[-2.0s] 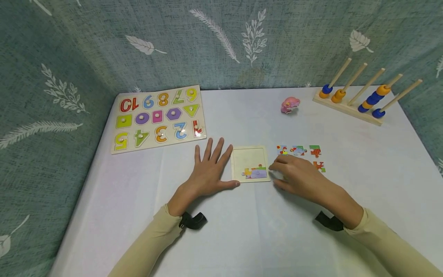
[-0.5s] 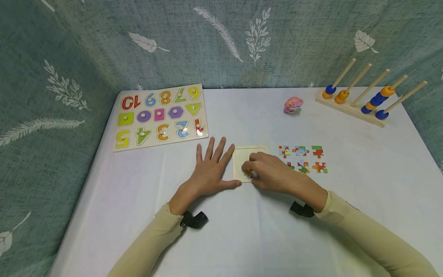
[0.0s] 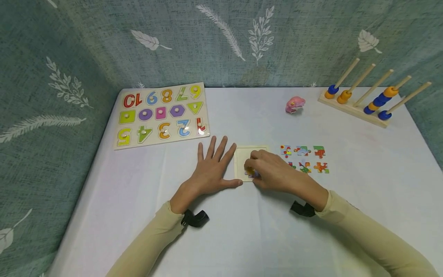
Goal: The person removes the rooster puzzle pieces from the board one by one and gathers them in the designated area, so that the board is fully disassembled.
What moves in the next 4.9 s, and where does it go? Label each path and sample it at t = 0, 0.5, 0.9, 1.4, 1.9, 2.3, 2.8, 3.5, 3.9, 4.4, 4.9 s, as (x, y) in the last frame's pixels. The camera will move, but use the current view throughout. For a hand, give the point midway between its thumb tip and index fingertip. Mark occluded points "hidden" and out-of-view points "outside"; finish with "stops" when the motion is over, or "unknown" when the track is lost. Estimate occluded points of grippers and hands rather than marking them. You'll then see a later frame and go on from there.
yellow and purple jigsaw piece: (252, 172) (252, 172) (254, 171) (263, 165) (273, 169) (284, 171) (296, 171) (307, 178) (308, 184) stops
right hand: (246, 175) (245, 174) (245, 170) (254, 167) (263, 171) (274, 173) (286, 174) (298, 181) (298, 186) (296, 190) (296, 189)

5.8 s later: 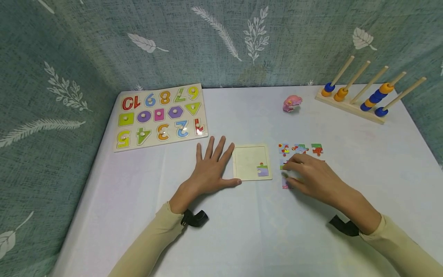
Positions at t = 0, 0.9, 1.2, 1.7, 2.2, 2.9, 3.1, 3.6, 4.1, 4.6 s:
purple and green corner jigsaw piece: (262, 171) (262, 171) (262, 171) (263, 171) (262, 171) (263, 171) (265, 171) (275, 173) (286, 173) (300, 173)
right hand: (279, 175) (256, 171) (254, 172) (253, 172) (253, 173) (253, 172) (256, 171) (265, 173) (275, 173) (289, 174)

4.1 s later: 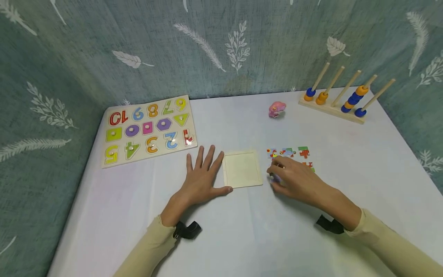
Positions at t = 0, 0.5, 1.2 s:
purple and green corner jigsaw piece: (276, 177) (289, 177) hidden
right hand: (265, 178) (278, 178) unknown

